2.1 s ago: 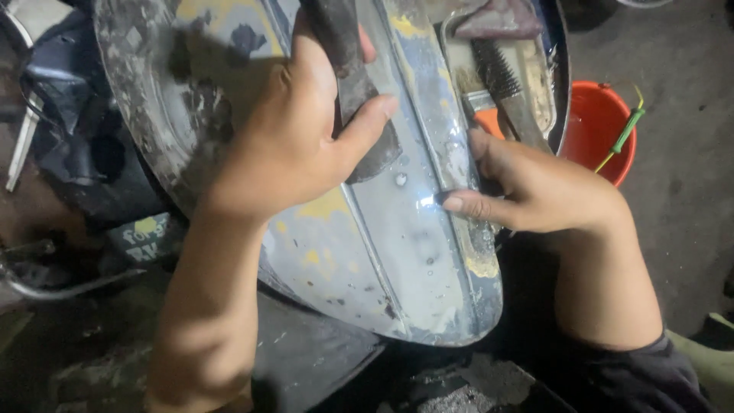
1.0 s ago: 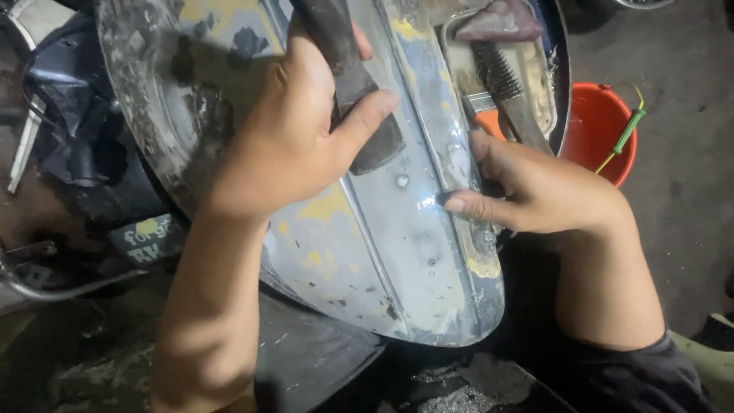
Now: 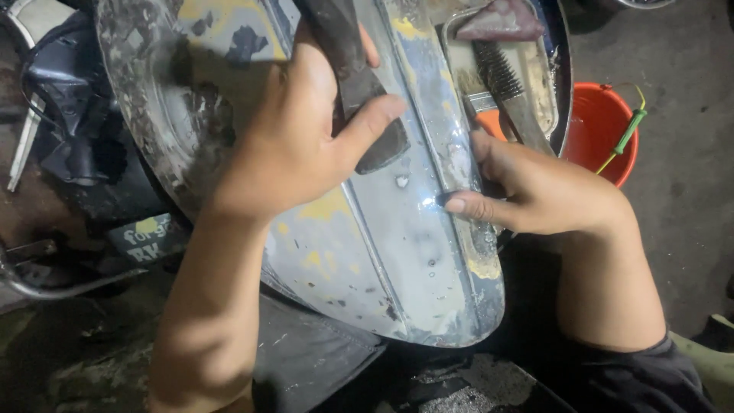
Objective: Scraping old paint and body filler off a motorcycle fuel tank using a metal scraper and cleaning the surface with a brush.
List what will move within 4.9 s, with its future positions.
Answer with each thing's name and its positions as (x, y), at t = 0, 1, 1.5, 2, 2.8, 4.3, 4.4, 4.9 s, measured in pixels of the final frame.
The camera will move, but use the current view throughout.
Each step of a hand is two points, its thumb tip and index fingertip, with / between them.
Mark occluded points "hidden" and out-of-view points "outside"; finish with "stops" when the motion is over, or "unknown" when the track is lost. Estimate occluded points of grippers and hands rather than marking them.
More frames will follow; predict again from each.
metal scraper with black handle: (354, 71) (354, 73) (353, 72) (355, 72) (367, 84) (364, 81) (358, 75) (359, 74)
left hand: (396, 100)/(364, 62) (396, 102)/(373, 76) (394, 98)/(373, 72) (395, 99)/(376, 72) (405, 124)/(383, 99) (399, 114)/(374, 89) (395, 108)/(375, 76) (398, 106)/(368, 83)

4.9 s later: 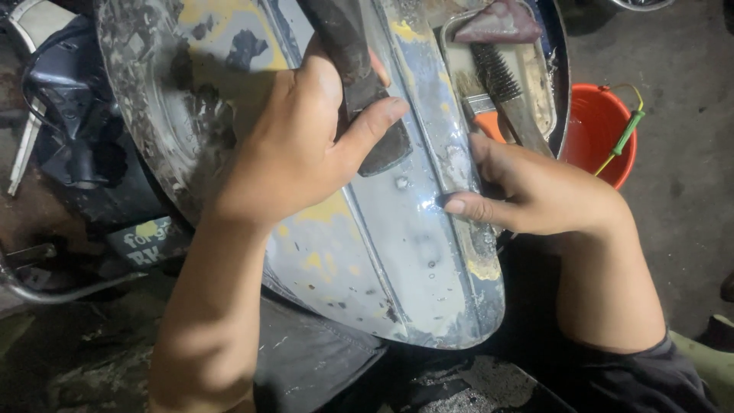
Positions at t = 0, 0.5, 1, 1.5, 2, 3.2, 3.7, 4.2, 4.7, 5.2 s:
metal scraper with black handle: (359, 76) (369, 77) (361, 79) (361, 73) (358, 72) (345, 81) (335, 64) (342, 66) (357, 77) (349, 73)
left hand: (397, 107)/(368, 84) (404, 118)/(376, 108) (398, 115)/(377, 83) (401, 111)/(334, 104) (397, 108)/(342, 108) (397, 129)/(346, 42) (380, 94)/(331, 25) (391, 91)/(334, 25) (407, 116)/(361, 59) (391, 104)/(344, 36)
right hand: (455, 213)/(449, 186) (456, 213)/(451, 189) (457, 215)/(459, 192) (457, 213)/(448, 187) (455, 213)/(452, 187) (453, 214)/(432, 192) (453, 214)/(435, 195) (454, 215)/(433, 194) (452, 216)/(474, 203) (453, 215)/(444, 194)

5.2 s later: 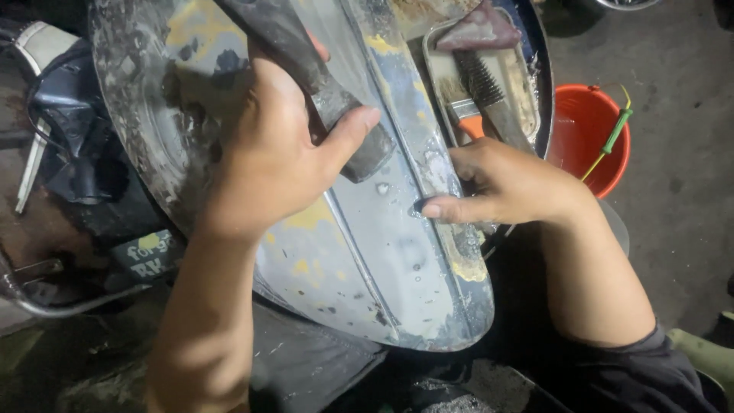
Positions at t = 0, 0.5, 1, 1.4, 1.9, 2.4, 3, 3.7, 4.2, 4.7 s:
metal scraper with black handle: (322, 87) (322, 92) (323, 88) (339, 102) (348, 107) (343, 106) (357, 116) (344, 103) (353, 108) (360, 114)
left hand: (365, 114)/(316, 54) (368, 116)/(319, 58) (368, 112)/(316, 57) (384, 147)/(342, 94) (393, 149)/(337, 106) (387, 146)/(351, 101) (397, 162)/(337, 149) (392, 139)/(349, 98) (401, 156)/(344, 125) (402, 164)/(360, 134)
right hand: (433, 219)/(426, 199) (434, 219)/(459, 208) (432, 217)/(465, 203) (432, 218)/(433, 206) (432, 218)/(433, 206) (433, 218)/(444, 211) (433, 220)/(422, 205) (434, 219)/(445, 212) (434, 215)/(439, 207) (433, 219)/(450, 212)

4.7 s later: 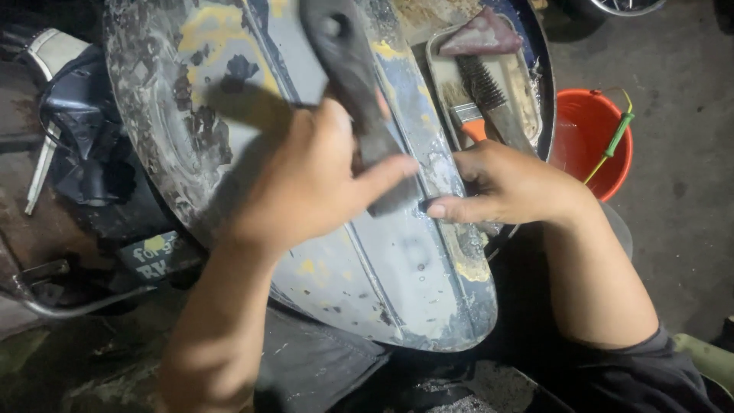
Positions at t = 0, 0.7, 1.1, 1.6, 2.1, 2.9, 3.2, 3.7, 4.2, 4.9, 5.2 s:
metal scraper with black handle: (366, 115) (358, 111) (347, 113) (342, 115) (367, 136) (352, 127) (369, 141) (337, 114) (357, 124) (363, 133) (352, 135)
left hand: (407, 163)/(365, 135) (406, 165)/(368, 122) (390, 141)/(319, 73) (382, 129)/(316, 107) (403, 157)/(357, 102) (393, 135)/(333, 82) (408, 158)/(361, 105) (376, 116)/(300, 50) (400, 137)/(345, 82) (401, 140)/(359, 103) (400, 147)/(345, 81)
right hand: (437, 218)/(454, 211) (457, 245)/(423, 215) (453, 246)/(417, 212) (454, 245)/(412, 208) (451, 245)/(423, 217) (451, 246)/(420, 214) (449, 246)/(419, 213) (451, 244)/(438, 217) (449, 246)/(429, 216) (452, 243)/(443, 220) (451, 243)/(441, 218)

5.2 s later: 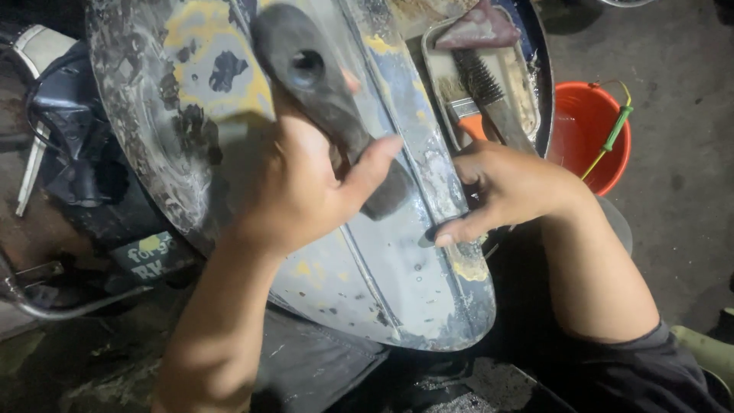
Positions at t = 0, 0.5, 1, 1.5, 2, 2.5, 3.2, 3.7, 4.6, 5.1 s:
metal scraper with black handle: (344, 133) (356, 134) (366, 144) (345, 124) (344, 124) (353, 131) (350, 128) (346, 126) (364, 131) (359, 128)
left hand: (394, 145)/(336, 77) (397, 140)/(350, 96) (409, 156)/(356, 99) (393, 126)/(326, 69) (389, 131)/(322, 69) (395, 135)/(332, 80) (395, 138)/(334, 76) (386, 130)/(333, 81) (404, 137)/(342, 112) (404, 133)/(352, 97)
right hand: (448, 242)/(438, 216) (447, 245)/(438, 218) (446, 243)/(435, 215) (449, 245)/(447, 217) (446, 243)/(471, 213) (446, 244)/(460, 217) (447, 241)/(459, 215) (445, 244)/(462, 216) (445, 244)/(463, 216) (447, 241)/(479, 213)

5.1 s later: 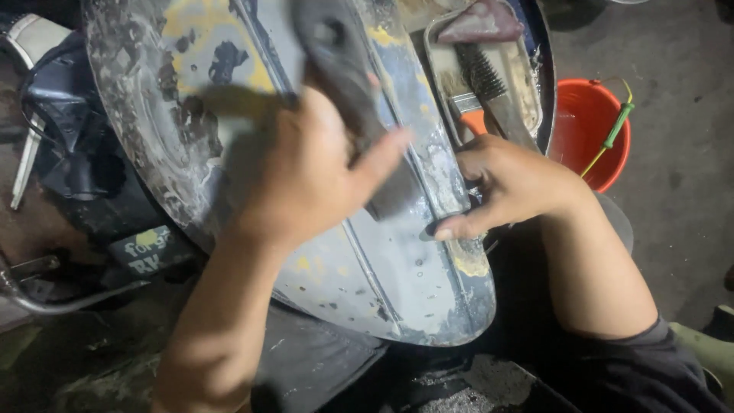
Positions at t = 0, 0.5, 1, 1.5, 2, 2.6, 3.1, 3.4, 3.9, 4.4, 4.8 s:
metal scraper with black handle: (362, 120) (337, 106) (305, 80) (319, 88) (311, 86) (315, 81) (295, 97) (307, 92) stops
left hand: (408, 126)/(355, 89) (384, 111)/(330, 67) (344, 79)/outside (369, 109)/(320, 49) (363, 101)/(308, 35) (330, 100)/(300, 0) (351, 89)/(283, 61) (365, 98)/(286, 33) (347, 88)/(283, 38) (358, 96)/(293, 44) (358, 97)/(299, 52)
right hand: (449, 235)/(481, 208) (448, 239)/(466, 209) (464, 240)/(448, 198) (458, 226)/(405, 169) (454, 228)/(403, 171) (456, 227)/(397, 169) (455, 227)/(396, 167) (455, 228)/(399, 168) (456, 227)/(402, 167) (450, 225)/(404, 167) (445, 226)/(406, 167)

